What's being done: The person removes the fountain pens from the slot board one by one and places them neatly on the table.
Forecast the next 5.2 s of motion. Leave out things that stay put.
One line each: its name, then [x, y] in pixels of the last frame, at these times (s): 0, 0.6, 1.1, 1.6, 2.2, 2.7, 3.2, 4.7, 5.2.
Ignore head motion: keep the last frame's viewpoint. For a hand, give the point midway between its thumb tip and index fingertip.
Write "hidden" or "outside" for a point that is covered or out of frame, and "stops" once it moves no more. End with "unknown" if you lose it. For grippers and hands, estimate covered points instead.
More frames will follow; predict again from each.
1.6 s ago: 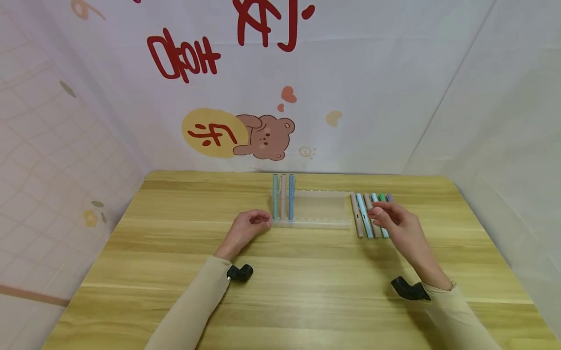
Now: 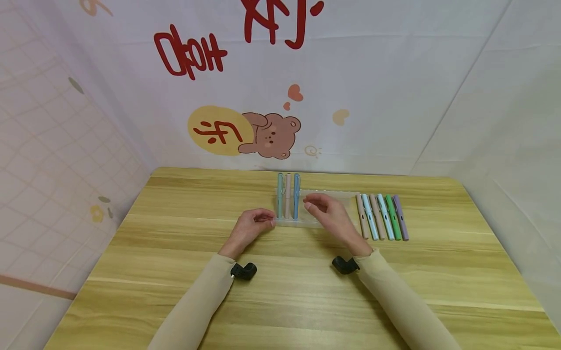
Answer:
blue fountain pen: [296, 196] [296, 196] [296, 196] [298, 191] [301, 187] [310, 183] [330, 181] [395, 185] [410, 189]
right hand: [306, 202] [296, 204] [296, 206] [297, 199] [300, 195] [308, 192] [328, 191] [395, 195] [410, 199]

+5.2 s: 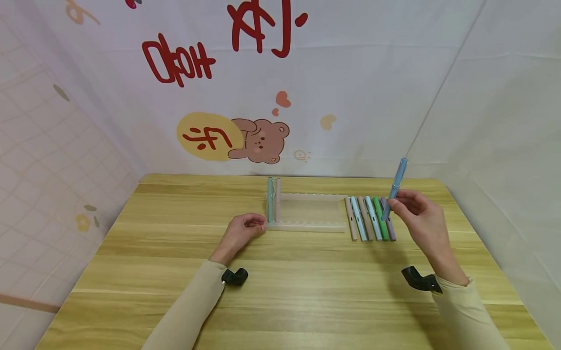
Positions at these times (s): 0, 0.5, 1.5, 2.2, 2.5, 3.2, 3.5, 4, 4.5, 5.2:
blue fountain pen: [394, 190] [404, 196] [405, 211] [400, 214] [398, 216] stops
right hand: [395, 199] [405, 205] [407, 215] [403, 219] [401, 220] [399, 222] [399, 222] [398, 222] [408, 220] [390, 212]

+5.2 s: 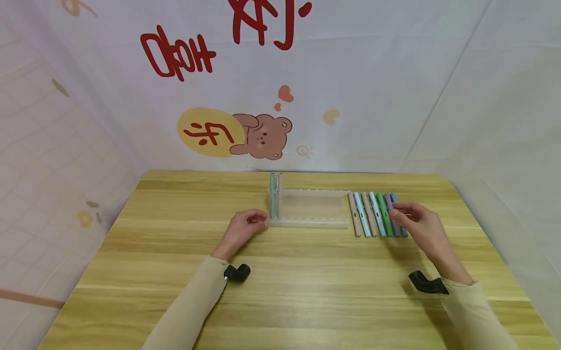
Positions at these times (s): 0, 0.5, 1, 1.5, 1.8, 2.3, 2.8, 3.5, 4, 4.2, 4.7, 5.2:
right hand: [395, 210] [370, 207] [342, 209] [319, 211] [307, 211] [291, 209] [284, 203] [279, 207] [279, 205] [279, 203] [279, 198] [282, 196]

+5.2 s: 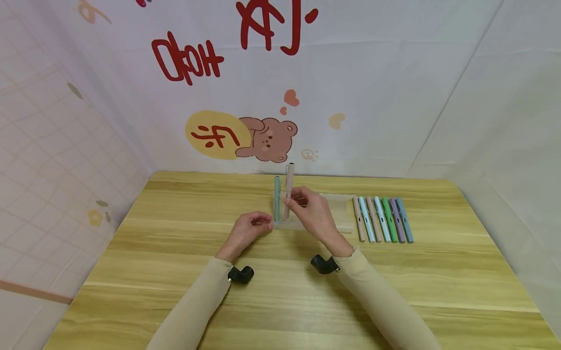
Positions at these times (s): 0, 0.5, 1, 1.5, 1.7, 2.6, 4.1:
pale pink fountain pen: [288, 191] [304, 187] [321, 185] [336, 186] [344, 185] [375, 191] [422, 207]
right hand: [286, 198] [301, 195] [317, 194] [333, 194] [340, 194] [370, 197] [421, 213]

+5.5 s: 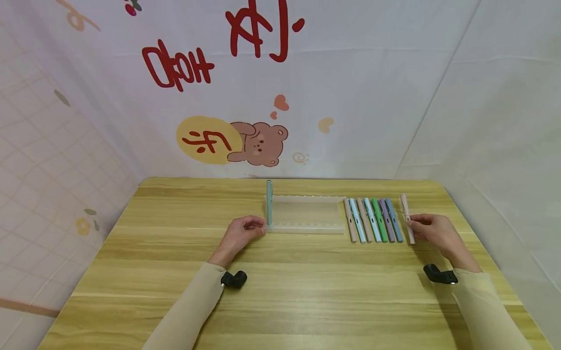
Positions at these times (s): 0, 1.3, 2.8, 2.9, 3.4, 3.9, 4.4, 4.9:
right hand: [411, 222] [407, 223] [394, 212] [388, 212] [351, 213] [322, 215] [294, 219] [281, 215]

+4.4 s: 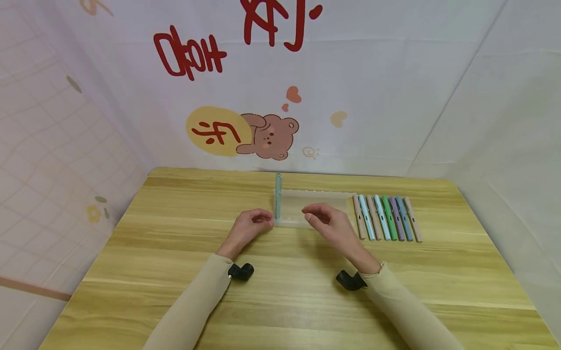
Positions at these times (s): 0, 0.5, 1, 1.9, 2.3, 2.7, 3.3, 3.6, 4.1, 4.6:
mint green fountain pen: [278, 195] [278, 195] [278, 195] [277, 197] [281, 194] [284, 189] [291, 185] [301, 183] [318, 182] [333, 186]
right hand: [304, 214] [290, 210] [281, 205] [277, 207] [279, 200] [282, 197] [289, 194] [298, 192] [316, 193] [333, 197]

